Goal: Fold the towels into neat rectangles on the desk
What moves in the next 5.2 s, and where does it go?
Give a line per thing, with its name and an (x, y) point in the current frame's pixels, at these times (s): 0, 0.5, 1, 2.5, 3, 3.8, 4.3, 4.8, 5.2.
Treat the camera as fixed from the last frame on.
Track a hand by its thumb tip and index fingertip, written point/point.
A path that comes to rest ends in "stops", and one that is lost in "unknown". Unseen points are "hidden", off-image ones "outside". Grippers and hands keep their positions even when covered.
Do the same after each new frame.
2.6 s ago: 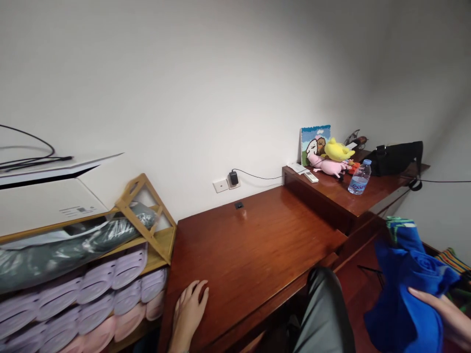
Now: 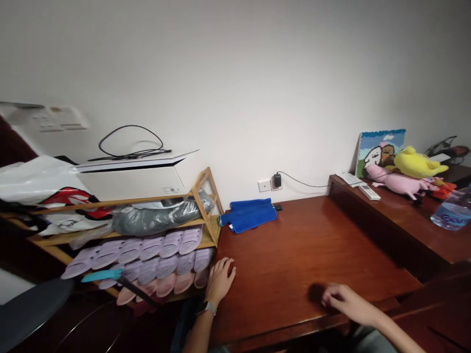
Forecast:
blue towel with white tag: (252, 217) (250, 219) (262, 253) (279, 278) (270, 275) (260, 289) (263, 286) (263, 293) (264, 296)
left hand: (232, 268)/(234, 261) (230, 272)/(233, 263) (229, 270)/(233, 262) (205, 288)/(204, 285) (288, 284)/(287, 273) (284, 277)/(289, 276) (291, 284)/(288, 281) (311, 294)/(303, 268) (300, 257)/(295, 245)
right hand: (326, 297)/(326, 310) (251, 239)/(251, 229) (264, 288)/(255, 284) (341, 253)/(338, 251) (326, 262)/(323, 247) (311, 273)/(311, 284) (318, 268)/(324, 283) (306, 279)/(314, 293) (310, 278)/(310, 278)

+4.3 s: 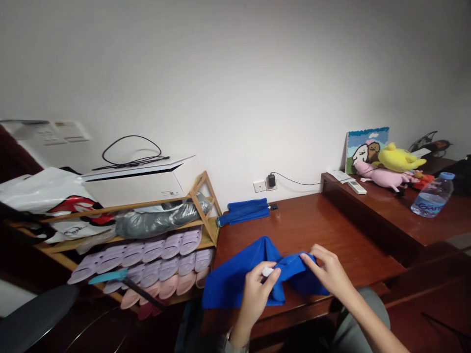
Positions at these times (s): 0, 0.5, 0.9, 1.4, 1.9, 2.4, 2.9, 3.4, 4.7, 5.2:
blue towel with white tag: (254, 272) (253, 276) (254, 278) (274, 271) (271, 240) (264, 246) (279, 274) (285, 232) (291, 262) (290, 265)
left hand: (279, 269)/(278, 269) (294, 275)/(289, 255) (286, 246)/(283, 237) (273, 229)/(283, 224) (216, 178)/(213, 177) (180, 200)/(181, 194) (171, 248)/(170, 247) (201, 212)/(198, 217) (215, 316)/(219, 310) (208, 321)/(214, 310)
right hand: (303, 255)/(309, 269) (292, 264)/(300, 277) (296, 264)/(296, 264) (296, 258)/(291, 256) (325, 270)/(334, 270) (354, 255)/(350, 246) (405, 271)/(399, 257) (353, 196)/(353, 199) (370, 276)/(365, 275) (372, 279)/(369, 277)

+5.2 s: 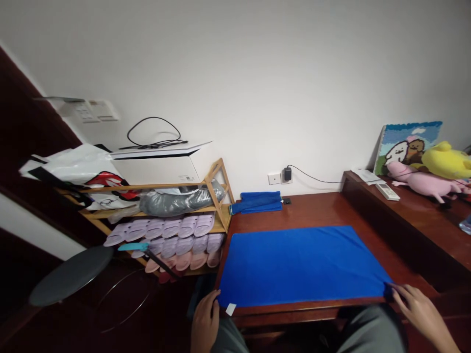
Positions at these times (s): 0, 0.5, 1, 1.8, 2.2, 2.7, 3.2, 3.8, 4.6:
left hand: (215, 302)/(221, 292) (239, 246)/(240, 237) (239, 244)/(239, 236) (239, 242)/(237, 232) stops
right hand: (391, 295)/(388, 291) (361, 275)/(357, 263) (253, 247)/(253, 236) (343, 231)/(348, 225) (333, 228)/(337, 222) (256, 245)/(258, 234) (344, 233)/(349, 226) (279, 233)/(280, 224) (346, 235)/(350, 228)

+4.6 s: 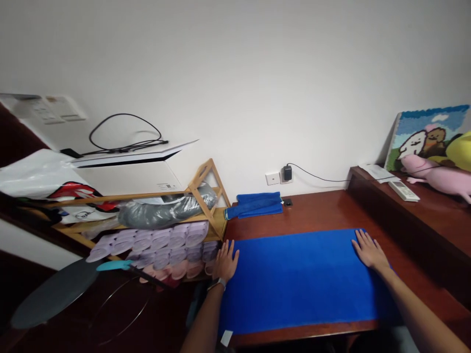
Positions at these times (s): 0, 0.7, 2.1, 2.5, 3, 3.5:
left hand: (237, 251)/(233, 241) (238, 252)/(233, 241) (231, 259)/(233, 249) (242, 299)/(243, 279) (241, 295)/(243, 277) (238, 276)/(239, 265)
right hand: (356, 241)/(359, 232) (290, 245)/(292, 232) (301, 260)/(300, 243) (251, 296)/(251, 274) (382, 277)/(380, 261) (368, 274)/(365, 255)

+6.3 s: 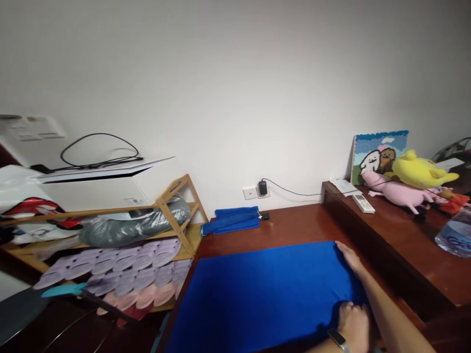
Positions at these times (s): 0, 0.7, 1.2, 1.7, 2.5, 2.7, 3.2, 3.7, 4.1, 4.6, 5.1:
blue towel with white tag: (269, 296) (252, 303) (228, 319) (220, 321) (218, 315) (211, 321) (162, 328) (205, 325) (219, 315) (245, 263) (241, 348)
left hand: (376, 323)/(380, 314) (323, 314)/(319, 315) (202, 331)/(203, 338) outside outside outside (104, 333)/(116, 324) (144, 277)/(151, 270) (161, 258)/(166, 251) (191, 245)/(195, 241) (188, 252)/(190, 246)

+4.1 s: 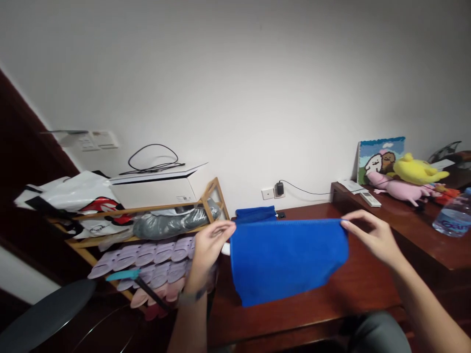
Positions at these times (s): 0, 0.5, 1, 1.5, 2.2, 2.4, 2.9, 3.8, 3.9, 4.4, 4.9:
blue towel with white tag: (286, 259) (291, 233) (299, 284) (291, 280) stops
left hand: (236, 227)/(234, 225) (249, 222)/(246, 222) (248, 227)/(245, 224) (275, 255)/(278, 250) (282, 280)/(278, 273) (283, 270)/(283, 259) (278, 288)/(274, 273) (297, 259)/(297, 249) (305, 256)/(305, 246) (262, 255)/(260, 245) (267, 252)/(264, 242)
right hand: (339, 222)/(339, 221) (337, 223)/(337, 223) (344, 222)/(344, 221) (304, 251)/(305, 243) (299, 262)/(300, 248) (302, 272)/(310, 261) (304, 256)/(304, 244) (307, 250)/(308, 240) (308, 251)/(308, 241) (307, 251)/(308, 241) (306, 247)/(307, 238)

